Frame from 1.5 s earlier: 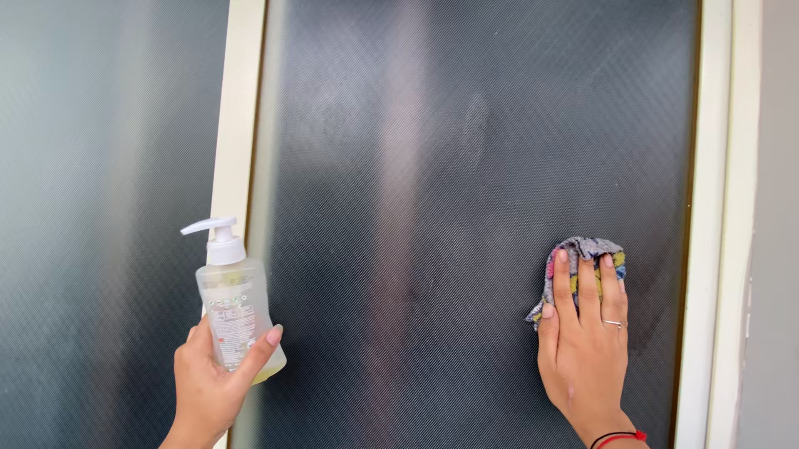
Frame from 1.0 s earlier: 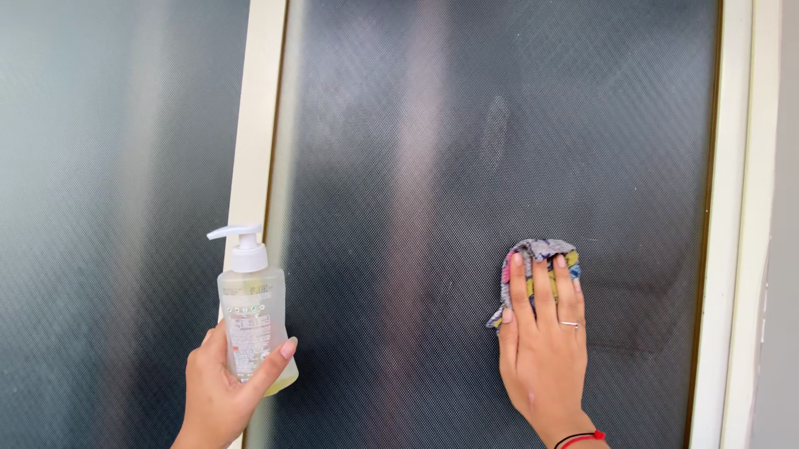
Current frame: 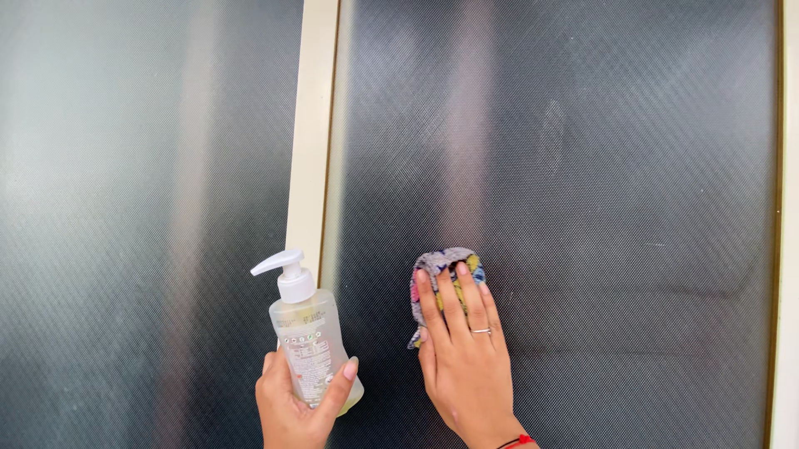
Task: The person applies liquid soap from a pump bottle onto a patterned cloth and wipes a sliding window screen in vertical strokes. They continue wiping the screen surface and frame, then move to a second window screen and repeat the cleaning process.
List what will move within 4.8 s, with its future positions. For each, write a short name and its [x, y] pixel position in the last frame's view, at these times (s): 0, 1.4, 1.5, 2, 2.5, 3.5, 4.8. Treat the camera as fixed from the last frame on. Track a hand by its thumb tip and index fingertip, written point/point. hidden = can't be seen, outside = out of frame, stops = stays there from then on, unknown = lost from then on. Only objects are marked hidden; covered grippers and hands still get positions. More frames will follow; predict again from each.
clear soap bottle with white pump: [308, 334] [266, 342] [267, 341] [275, 341] [276, 335] [269, 338] [250, 417]
gray cloth with colorful pattern: [447, 291] [460, 302] [481, 300] [577, 298] [690, 307] [592, 338] [393, 338]
left hand: [349, 367]/[322, 341] [306, 371]/[278, 352] [309, 369]/[280, 352] [314, 369]/[290, 357] [318, 368]/[293, 353] [308, 373]/[285, 353] [270, 444]/[263, 403]
right hand: [425, 329]/[425, 272] [449, 339]/[437, 286] [469, 338]/[457, 284] [560, 334]/[549, 281] [665, 344]/[662, 286] [559, 370]/[575, 318] [369, 370]/[374, 321]

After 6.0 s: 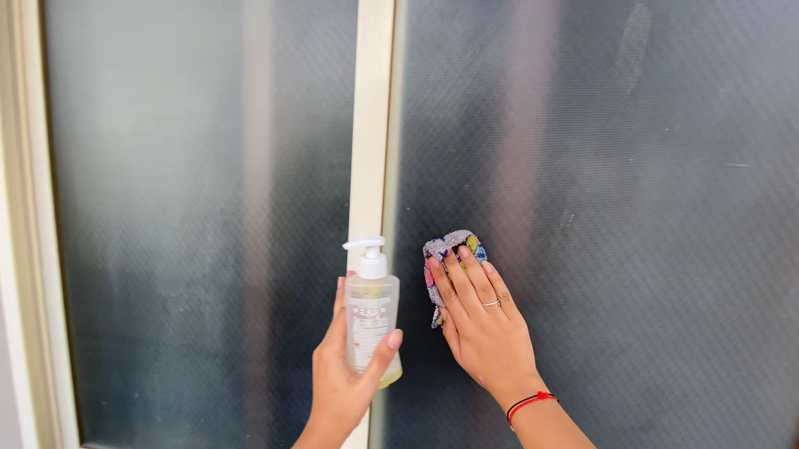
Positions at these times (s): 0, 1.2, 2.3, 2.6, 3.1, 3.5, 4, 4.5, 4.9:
clear soap bottle with white pump: [372, 313] [356, 307] [367, 303] [372, 305] [387, 303] [388, 309] [385, 318] [381, 321] [379, 322]
gray cloth with colorful pattern: [454, 271] [702, 274] outside [762, 298] [670, 301] [619, 302] [524, 303] [449, 307] [433, 333]
left hand: [394, 334]/[345, 283] [384, 328]/[360, 302] [391, 323]/[374, 300] [396, 326]/[380, 299] [408, 324]/[394, 300] [411, 332]/[396, 305] [409, 340]/[394, 314] stops
right hand: [445, 307]/[435, 258] [676, 311]/[680, 256] [764, 325]/[791, 273] [717, 331]/[741, 280] [633, 334]/[651, 286] [585, 333]/[600, 287] [501, 336]/[504, 289] [434, 343]/[431, 298] [436, 375]/[415, 328]

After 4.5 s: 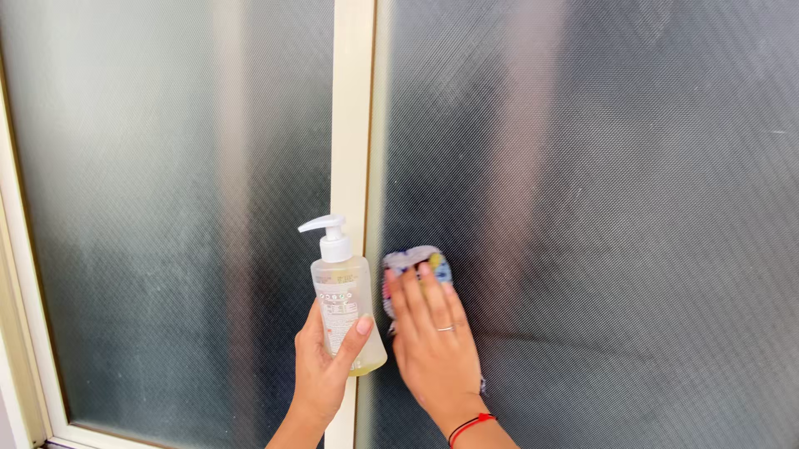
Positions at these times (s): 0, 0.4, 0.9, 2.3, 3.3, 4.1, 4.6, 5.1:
clear soap bottle with white pump: [343, 297] [341, 298] [339, 300] [343, 309] [345, 308] [376, 320] [385, 339] [372, 341]
gray cloth with colorful pattern: [417, 284] [398, 311] [463, 326] [793, 384] [712, 375] [525, 362] [433, 379] [436, 386]
left hand: [365, 317]/[357, 289] [363, 319]/[353, 291] [363, 320]/[340, 283] [371, 328]/[349, 303] [366, 339]/[357, 307] [392, 354]/[390, 319] [403, 372]/[376, 301] [390, 371]/[379, 329]
right hand: [399, 322]/[397, 274] [400, 355]/[378, 306] [468, 368]/[443, 319] [751, 418]/[767, 360] [657, 397]/[691, 354] [500, 398]/[502, 349] [416, 421]/[411, 376] [442, 427]/[418, 382]

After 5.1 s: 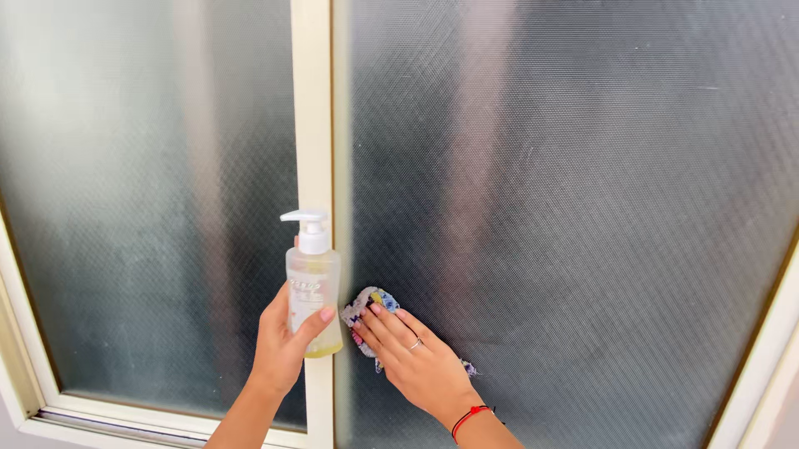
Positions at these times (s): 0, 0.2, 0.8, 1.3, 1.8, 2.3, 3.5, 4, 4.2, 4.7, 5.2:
clear soap bottle with white pump: [313, 284] [297, 290] [284, 310] [276, 311] [278, 306] [291, 309] [310, 321] [310, 323] [311, 323] [309, 317] [304, 311]
gray cloth with colorful pattern: [377, 323] [392, 321] [479, 327] [579, 334] [681, 350] [610, 348] [432, 349] [365, 368] [361, 377] [401, 379] [482, 376]
left hand: [330, 310]/[322, 274] [315, 313]/[311, 292] [302, 329]/[295, 306] [295, 328]/[288, 309] [295, 324]/[291, 306] [307, 325]/[304, 305] [321, 347]/[324, 318] [322, 347]/[323, 316] [322, 344]/[323, 317] [323, 337]/[321, 310] [318, 330]/[315, 308]
right hand: [383, 359]/[359, 320] [402, 353]/[378, 317] [473, 361]/[464, 321] [563, 366]/[559, 327] [641, 373]/[668, 336] [572, 371]/[594, 336] [416, 384]/[411, 346] [359, 406]/[344, 372] [363, 412]/[340, 383] [412, 415]/[388, 380] [483, 414]/[469, 379]

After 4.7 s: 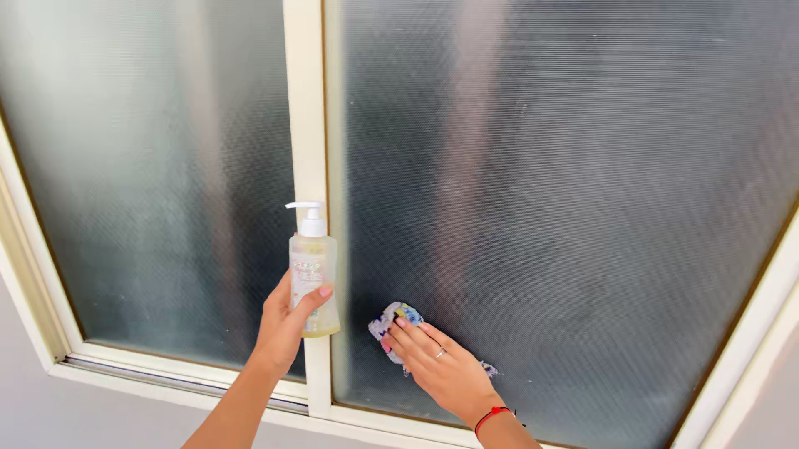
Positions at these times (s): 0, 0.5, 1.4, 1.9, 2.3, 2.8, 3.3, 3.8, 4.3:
clear soap bottle with white pump: [313, 269] [309, 264] [299, 264] [304, 266] [306, 267] [305, 275] [302, 282] [301, 290] [297, 285]
gray cloth with colorful pattern: [401, 332] [479, 333] [647, 356] [648, 365] [544, 361] [466, 362] [376, 375] [345, 400] [370, 415]
left hand: [327, 288]/[326, 265] [322, 282]/[320, 263] [313, 281]/[311, 262] [318, 282]/[315, 262] [321, 286]/[320, 265] [320, 296]/[319, 271] [317, 303]/[315, 272] [319, 312]/[288, 259] [312, 307]/[293, 263]
right hand: [411, 365]/[388, 332] [478, 367]/[466, 334] [611, 383]/[627, 348] [600, 375]/[638, 351] [509, 385]/[525, 351] [445, 389]/[448, 360] [386, 408]/[363, 379] [364, 423]/[328, 402] [391, 440]/[355, 418]

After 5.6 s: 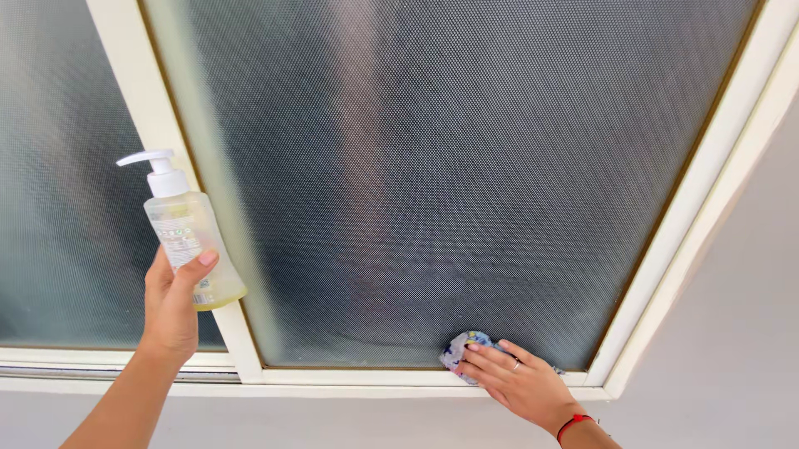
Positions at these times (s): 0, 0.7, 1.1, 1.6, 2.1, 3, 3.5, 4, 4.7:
clear soap bottle with white pump: [186, 231] [190, 232] [188, 231] [179, 236] [178, 239] [193, 245] [194, 250] [186, 243] [179, 238]
gray cloth with colorful pattern: [473, 355] [576, 338] [588, 335] [539, 334] [458, 338] [328, 343] [335, 344] [405, 331] [532, 320]
left hand: [209, 254]/[205, 226] [213, 255]/[207, 226] [213, 256]/[203, 227] [204, 259]/[199, 229] [199, 263]/[197, 231] [213, 269]/[210, 234] [213, 273]/[214, 242] [208, 266]/[202, 233] [203, 260]/[199, 233]
right hand: [483, 383]/[460, 361] [547, 360]/[560, 328] [551, 345]/[590, 324] [483, 336]/[519, 308] [411, 352]/[428, 312] [322, 356]/[275, 333] [326, 354]/[285, 337] [386, 341]/[359, 323] [506, 334]/[484, 307]

